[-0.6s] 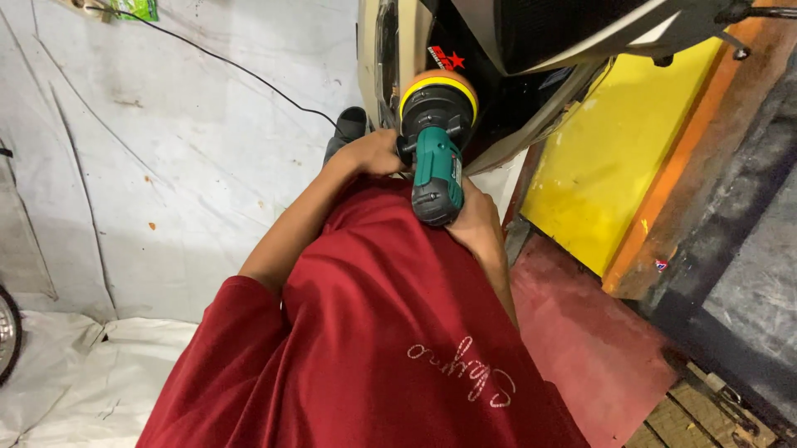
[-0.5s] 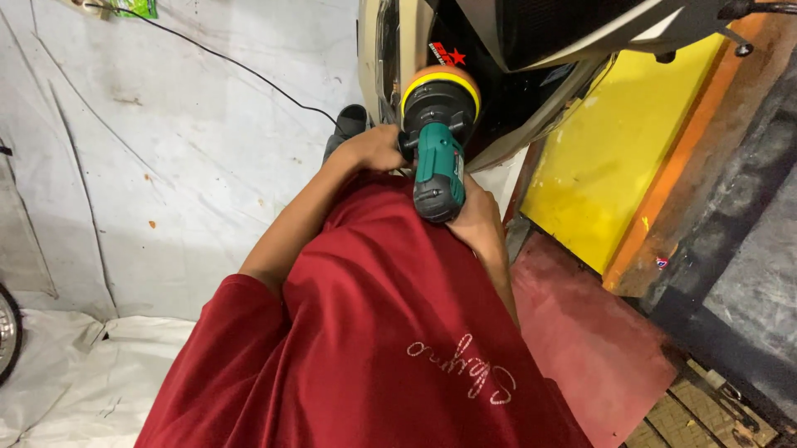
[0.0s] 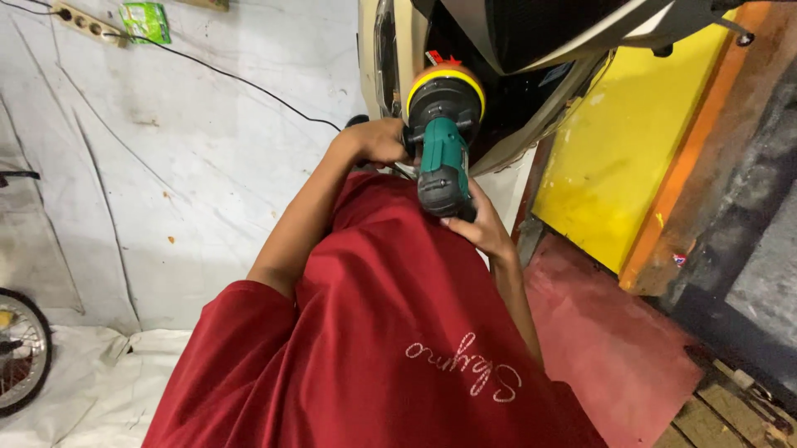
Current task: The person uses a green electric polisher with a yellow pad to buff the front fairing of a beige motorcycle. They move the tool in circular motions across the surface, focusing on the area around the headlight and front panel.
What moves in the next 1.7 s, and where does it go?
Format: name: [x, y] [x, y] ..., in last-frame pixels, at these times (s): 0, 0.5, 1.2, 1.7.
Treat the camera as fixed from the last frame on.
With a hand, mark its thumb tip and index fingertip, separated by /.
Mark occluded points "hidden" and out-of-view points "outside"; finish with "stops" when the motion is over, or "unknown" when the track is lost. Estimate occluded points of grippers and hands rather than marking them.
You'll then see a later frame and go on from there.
green electric polisher with yellow pad: [445, 141] [434, 138] [422, 138] [423, 138]
left hand: [417, 164]/[407, 165] [399, 146]/[401, 124] [411, 147]/[394, 135] [409, 145]/[392, 132]
right hand: [445, 221]/[445, 175] [435, 218]/[442, 174] stops

